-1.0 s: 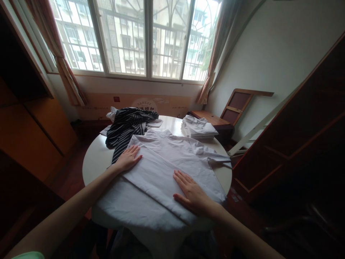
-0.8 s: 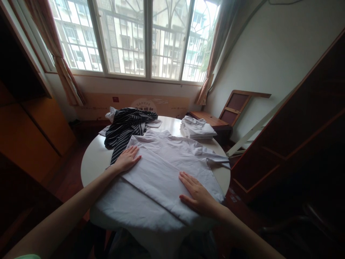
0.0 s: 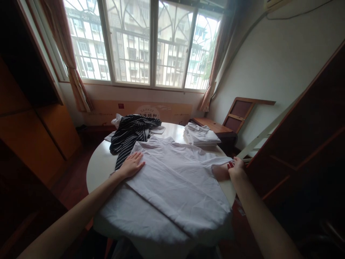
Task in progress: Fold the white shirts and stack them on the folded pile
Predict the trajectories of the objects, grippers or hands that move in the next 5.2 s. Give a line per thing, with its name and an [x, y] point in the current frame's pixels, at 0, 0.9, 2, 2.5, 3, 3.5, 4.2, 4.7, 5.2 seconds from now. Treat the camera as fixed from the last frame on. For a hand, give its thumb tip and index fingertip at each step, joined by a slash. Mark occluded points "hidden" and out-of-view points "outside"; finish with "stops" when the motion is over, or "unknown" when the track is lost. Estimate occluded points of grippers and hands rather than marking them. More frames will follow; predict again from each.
left hand: [144, 163]/[143, 155] [143, 156]/[146, 144] unknown

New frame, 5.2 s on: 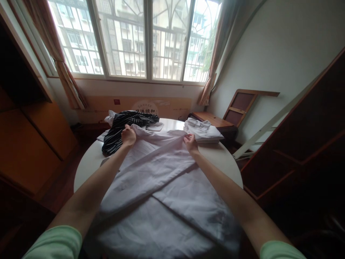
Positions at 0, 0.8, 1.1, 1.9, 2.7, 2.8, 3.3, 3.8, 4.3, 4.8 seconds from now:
white long-sleeved shirt: [161, 184] [156, 179] [156, 174] [156, 175] [158, 185] stops
left hand: [132, 130]/[130, 128] [179, 137]/[178, 133] [186, 138]/[188, 137] [182, 143]/[183, 137] [98, 179]/[98, 181] [99, 192]/[96, 197] [88, 194]/[91, 195] [91, 201]/[93, 196] [88, 202]/[91, 201] [97, 187]/[90, 181]
right hand: [183, 138]/[186, 132] [200, 156]/[195, 155] [202, 157]/[198, 158] [195, 154]/[191, 152] [189, 154]/[184, 151] [189, 154]/[184, 151] [187, 156]/[184, 149] [190, 150]/[190, 150] [193, 153]/[196, 157] [188, 148]/[190, 146]

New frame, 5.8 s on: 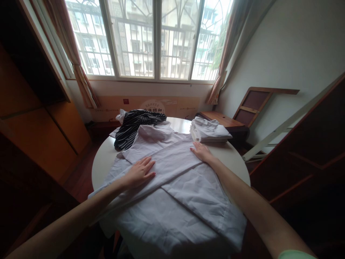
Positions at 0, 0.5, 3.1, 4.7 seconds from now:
left hand: [154, 173]/[155, 162] [150, 142]/[147, 137] unknown
right hand: [191, 148]/[193, 143] [178, 149]/[178, 143] [172, 161]/[175, 160] [204, 142]/[203, 141]

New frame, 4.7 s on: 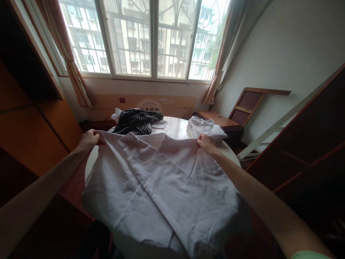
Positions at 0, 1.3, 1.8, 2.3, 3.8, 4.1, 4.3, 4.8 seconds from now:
white long-sleeved shirt: [161, 183] [160, 174] stops
left hand: [99, 135]/[99, 135] [152, 151]/[152, 146] [151, 152]/[152, 146] [151, 152]/[152, 146] [153, 180]/[158, 173] [143, 228]/[152, 219] [122, 220]/[136, 213] [88, 219]/[105, 206]
right hand: [200, 141]/[199, 140] [170, 164]/[168, 157] [209, 169]/[211, 161] [212, 147]/[213, 141] [194, 173]/[190, 164] [194, 219]/[184, 206] [199, 214]/[184, 204] [206, 206]/[194, 202]

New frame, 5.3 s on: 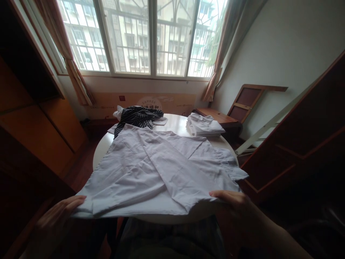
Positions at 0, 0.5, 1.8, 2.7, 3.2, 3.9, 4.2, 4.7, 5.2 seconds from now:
white long-sleeved shirt: [164, 171] [165, 155] stops
left hand: [74, 213]/[88, 199] [96, 151]/[97, 152] [101, 165]/[96, 159] [119, 150]/[119, 149] [116, 150]/[116, 150] [165, 165]/[165, 156] [139, 161]/[140, 152] [122, 158]/[120, 151] [120, 163]/[119, 155]
right hand: [219, 201]/[211, 198] [220, 170]/[218, 173] [234, 176]/[234, 180] [214, 163]/[214, 164] [213, 160]/[215, 162] [166, 168]/[165, 158] [196, 173]/[193, 161] [218, 175]/[218, 163] [222, 172]/[218, 164]

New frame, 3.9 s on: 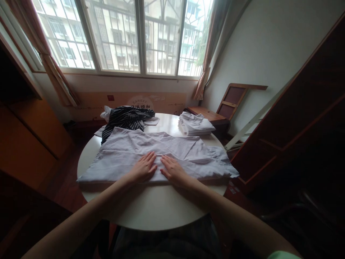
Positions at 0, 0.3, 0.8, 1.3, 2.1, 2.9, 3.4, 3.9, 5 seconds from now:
white long-sleeved shirt: [157, 157] [157, 157] [157, 157] [157, 157] [160, 162] [160, 162] [159, 166] stops
left hand: [158, 167]/[158, 157] [131, 165]/[131, 155] [111, 163]/[109, 155] [110, 169]/[108, 159] [142, 137]/[146, 134] [131, 141]/[131, 141] [113, 171]/[124, 163] [100, 155]/[99, 153] [106, 149]/[103, 148]
right hand: [160, 170]/[158, 160] [189, 173]/[186, 161] [211, 172]/[210, 161] [215, 170]/[211, 162] [181, 140]/[177, 137] [192, 143]/[190, 142] [211, 167]/[203, 164] [215, 148]/[218, 153] [207, 149]/[212, 153]

